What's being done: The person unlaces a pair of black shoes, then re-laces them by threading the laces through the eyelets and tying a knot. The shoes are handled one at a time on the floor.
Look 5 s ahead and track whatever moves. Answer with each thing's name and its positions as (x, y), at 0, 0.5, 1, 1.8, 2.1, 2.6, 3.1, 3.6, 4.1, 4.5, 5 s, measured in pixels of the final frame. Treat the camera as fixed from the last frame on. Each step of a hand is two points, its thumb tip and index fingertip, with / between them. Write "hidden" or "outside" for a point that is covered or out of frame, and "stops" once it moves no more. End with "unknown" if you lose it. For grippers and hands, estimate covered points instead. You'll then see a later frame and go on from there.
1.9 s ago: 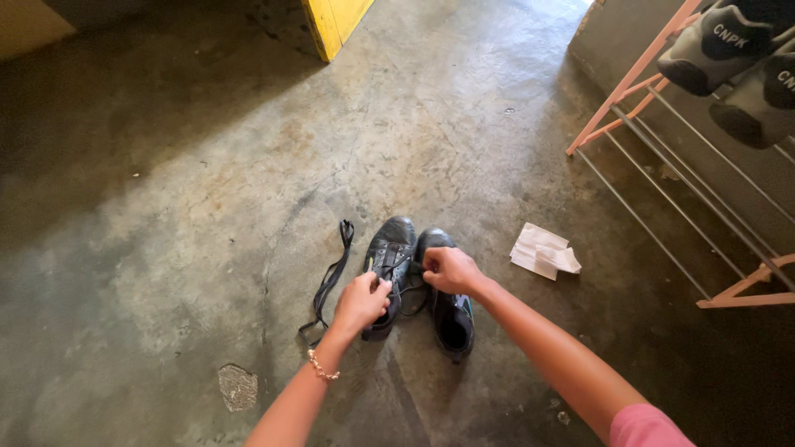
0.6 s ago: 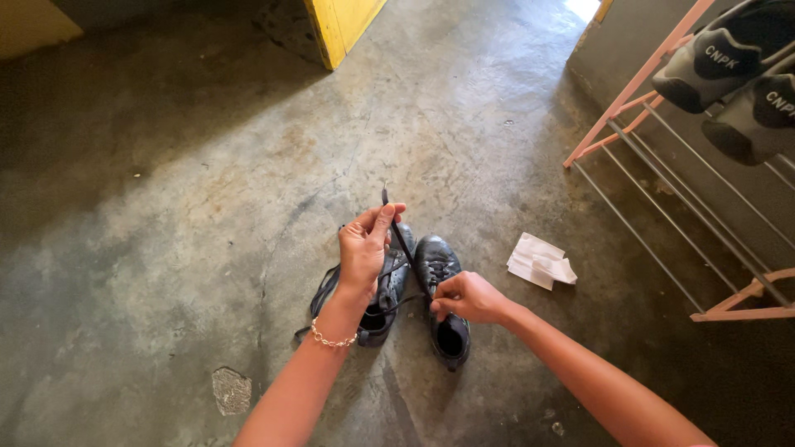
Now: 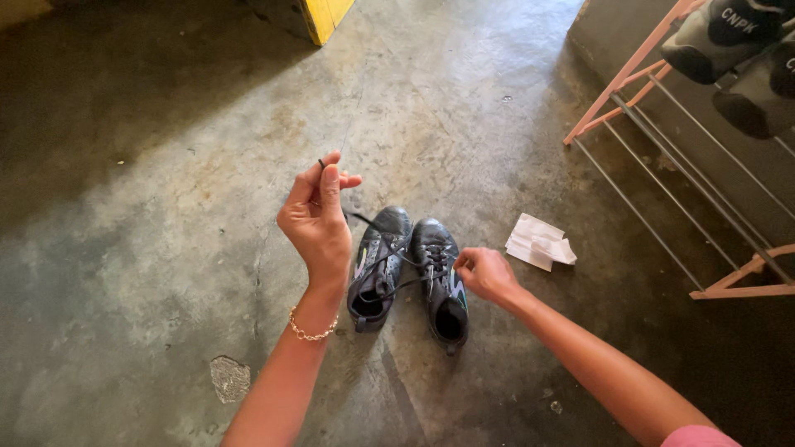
black shoe: (440, 281) (445, 287) (446, 280) (446, 283) (447, 282) (447, 276) (457, 273) stops
black shoelace: (400, 252) (441, 259) (439, 256) (449, 263) (448, 263) (446, 265) (472, 262) (476, 256) (468, 258) (487, 253) (501, 246)
left hand: (333, 171)/(336, 158) (436, 235)/(444, 234) (450, 272)/(452, 266) (450, 277)/(445, 278) (451, 276)/(447, 278) (452, 283)/(431, 261) (466, 274)/(463, 261) (480, 260)/(476, 257) (461, 271)/(444, 268) (456, 275)/(436, 281) (454, 276)/(434, 282)
right hand: (459, 270)/(457, 266) (441, 278)/(457, 281) (457, 277)/(460, 276) (463, 276)/(464, 279) (462, 275)/(462, 279) (466, 272)/(468, 272) (484, 256)/(488, 254) (479, 272)/(477, 258) (481, 265)/(478, 262) (504, 238)/(503, 238) (528, 212)/(525, 213)

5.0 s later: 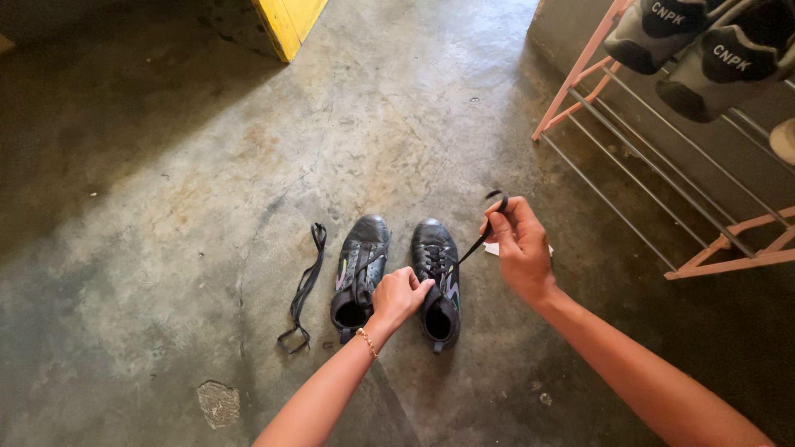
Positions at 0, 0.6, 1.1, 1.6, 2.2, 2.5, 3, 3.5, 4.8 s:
black shoelace: (470, 251) (467, 244) (474, 238) (442, 263) (435, 267) (433, 272) (430, 274) (416, 272) (397, 261)
left hand: (432, 282)/(413, 290) (434, 282)/(415, 290) (442, 301)/(424, 280) (427, 283)/(424, 284) (425, 282)/(423, 284) (425, 283)/(423, 284) (423, 281)/(421, 283) (397, 255)/(399, 258) (418, 273)/(413, 276)
right hand: (492, 214)/(489, 215) (493, 201)/(489, 204) (489, 164)/(481, 165) (438, 247)/(434, 240) (439, 282)/(442, 281) (438, 281)/(439, 280) (439, 272)/(434, 268) (436, 281)/(429, 272) (389, 242)/(391, 240)

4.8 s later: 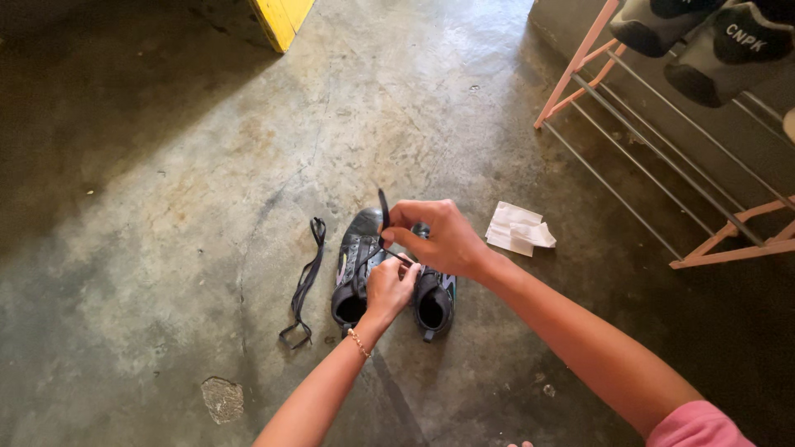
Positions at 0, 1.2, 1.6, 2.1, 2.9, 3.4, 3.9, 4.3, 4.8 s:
black shoe: (435, 283) (440, 278) (440, 275) (438, 277) (435, 279) (436, 273) stops
black shoelace: (397, 253) (405, 264) (402, 264) (411, 246) (388, 238) (404, 235) (406, 251) (411, 242) (424, 246)
left hand: (418, 265)/(414, 268) (384, 263)/(386, 278) (378, 263)/(356, 252) (398, 244)/(409, 247) (355, 190)/(362, 189) (366, 189)/(362, 185) (375, 191)/(366, 197) (443, 275)/(432, 270) (446, 280)/(442, 272)
right hand: (389, 234)/(391, 231) (423, 262)/(422, 258) (426, 256)/(423, 250) (412, 237)/(411, 235) (415, 262)/(417, 269) (444, 251)/(445, 244) (440, 300)/(454, 278) (441, 300)/(455, 269) (454, 296)/(458, 272)

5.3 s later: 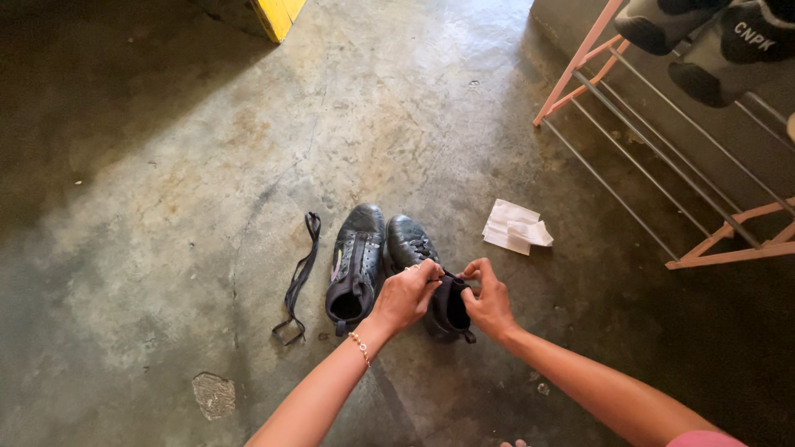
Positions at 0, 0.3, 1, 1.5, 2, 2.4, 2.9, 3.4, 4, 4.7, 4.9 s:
black shoelace: (422, 253) (422, 252) (426, 253) (441, 275) (443, 275) (444, 276) (444, 285) (450, 269) (466, 263) (427, 253) (427, 253)
left hand: (438, 284)/(435, 274) (436, 290)/(435, 281) (440, 276)/(434, 273) (443, 281)/(442, 276) (443, 278)/(442, 274) (442, 279)/(437, 279) (448, 293)/(429, 274) (432, 320)/(403, 284) (419, 316)/(396, 297) (421, 298)/(410, 276) (426, 299)/(416, 270)
right hand: (467, 287)/(469, 269) (472, 290)/(449, 276) (452, 274)/(455, 263) (451, 278)/(448, 278) (452, 279)/(449, 278) (452, 280)/(448, 279) (457, 276)/(455, 278) (491, 239)/(486, 242) (536, 208)/(528, 208) (452, 278)/(453, 251) (433, 316)/(432, 255)

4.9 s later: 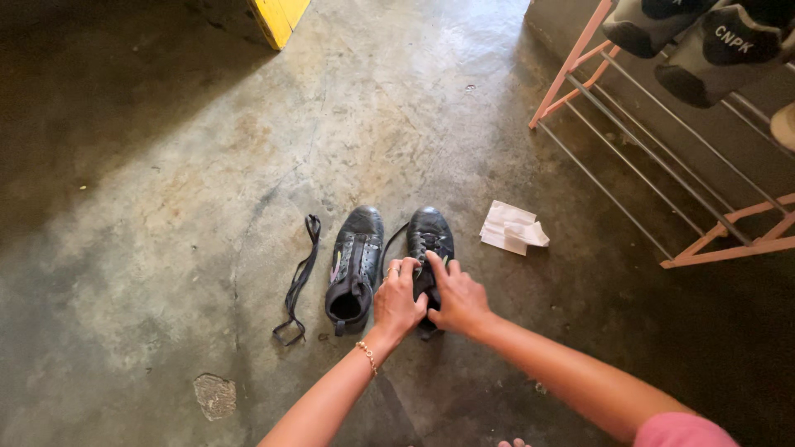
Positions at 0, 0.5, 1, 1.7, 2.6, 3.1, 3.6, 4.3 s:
black shoe: (430, 266) (426, 257) (433, 240) (438, 242) (433, 203) (452, 156) (372, 141) (363, 120)
black shoelace: (425, 248) (424, 241) (435, 230) (433, 230) (429, 191) (447, 128) (351, 126) (347, 109)
crumpled white wipe: (527, 232) (527, 232) (527, 232) (527, 232) (542, 217) (491, 68) (432, 228) (402, 158)
left hand: (425, 295)/(415, 266) (406, 281)/(403, 262) (441, 274)/(434, 276) (406, 240)/(433, 238) (405, 203)/(427, 204) (410, 142)/(453, 139) (328, 154)/(363, 131) (325, 156)/(375, 137)
right hand: (433, 312)/(431, 251) (446, 279)/(453, 237) (436, 268)/(449, 247) (453, 221)/(461, 204) (532, 224)/(535, 217) (519, 67)/(508, 45) (459, 229)/(442, 203) (397, 191)/(384, 147)

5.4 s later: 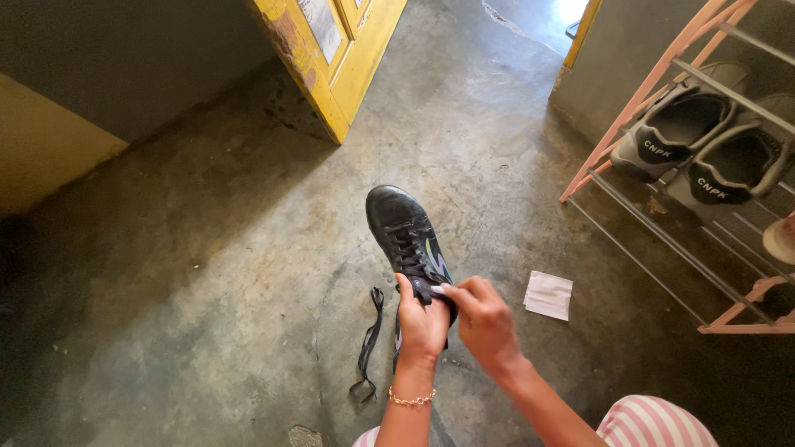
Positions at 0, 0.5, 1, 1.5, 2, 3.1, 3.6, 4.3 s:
black shoe: (409, 248) (405, 247) (400, 252) (407, 260) (404, 266) (409, 262) (399, 244) (455, 256)
black shoelace: (406, 248) (403, 247) (392, 254) (397, 261) (395, 264) (396, 257) (384, 251) (447, 252)
crumpled white wipe: (439, 289) (440, 293) (439, 281) (481, 280) (462, 311) (445, 308) (465, 295) (478, 246)
left hand: (397, 274)/(428, 257) (394, 279)/(425, 259) (380, 276)/(409, 252) (373, 271)/(399, 245) (367, 274)/(384, 250) (375, 271)/(390, 251) (415, 269)/(422, 254) (450, 276)/(457, 269)
right hand: (459, 298)/(447, 286) (452, 303)/(446, 293) (453, 291)/(445, 280) (483, 282)/(483, 273) (470, 316)/(469, 306) (439, 301)/(428, 298) (465, 301)/(457, 297) (484, 253)/(480, 236)

